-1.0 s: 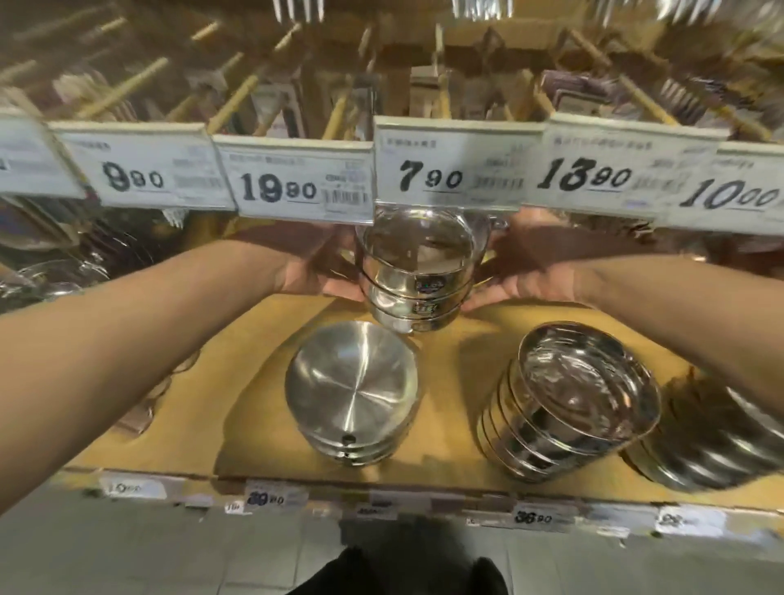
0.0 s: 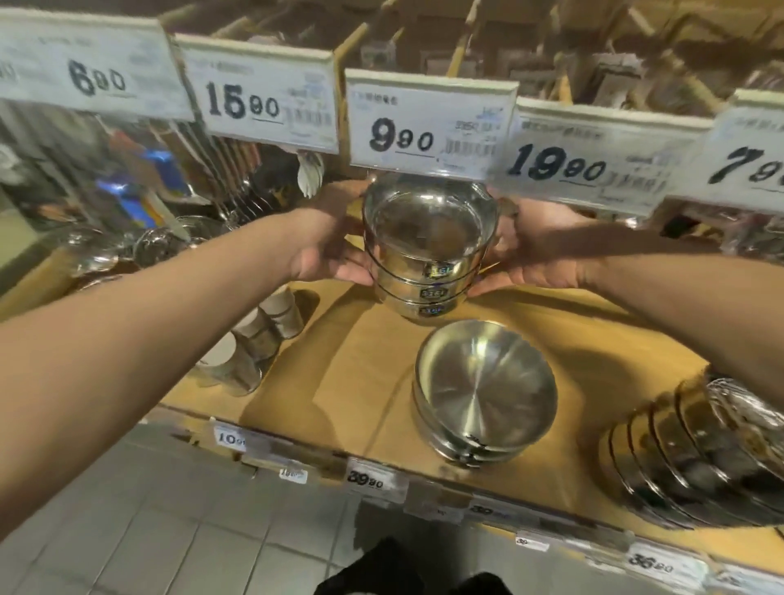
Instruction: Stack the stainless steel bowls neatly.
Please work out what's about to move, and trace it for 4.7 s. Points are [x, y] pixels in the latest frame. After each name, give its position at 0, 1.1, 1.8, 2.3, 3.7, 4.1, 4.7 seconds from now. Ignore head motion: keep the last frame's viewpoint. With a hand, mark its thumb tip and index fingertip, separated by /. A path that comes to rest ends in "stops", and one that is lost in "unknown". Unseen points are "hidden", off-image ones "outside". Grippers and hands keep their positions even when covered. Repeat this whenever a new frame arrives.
stack of shiny steel bowls: [428, 245] [306, 375] [322, 394] [327, 367] [330, 354] [315, 365] [315, 365]
left hand: [377, 188]/[390, 222] [250, 300]/[274, 357] [276, 324]/[297, 378] [270, 336]/[304, 347] [274, 362]/[293, 334] [194, 381]/[220, 366] [277, 318]/[297, 328]
right hand: [472, 256]/[465, 254] [368, 347]/[337, 374] [374, 370]/[352, 391] [387, 391]/[367, 377] [377, 383]/[365, 358] [395, 439]/[376, 424] [388, 434]/[371, 431]

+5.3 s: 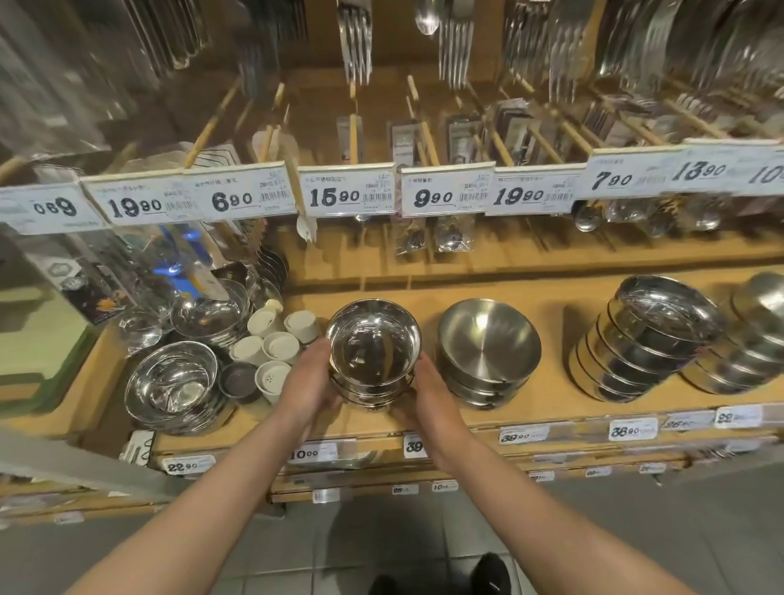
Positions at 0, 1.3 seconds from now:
stack of brushed steel bowls: [488, 351] [510, 342]
left hand: [334, 336]/[358, 345] [452, 341]/[462, 343]
right hand: [409, 354]/[396, 344] [548, 335]/[527, 333]

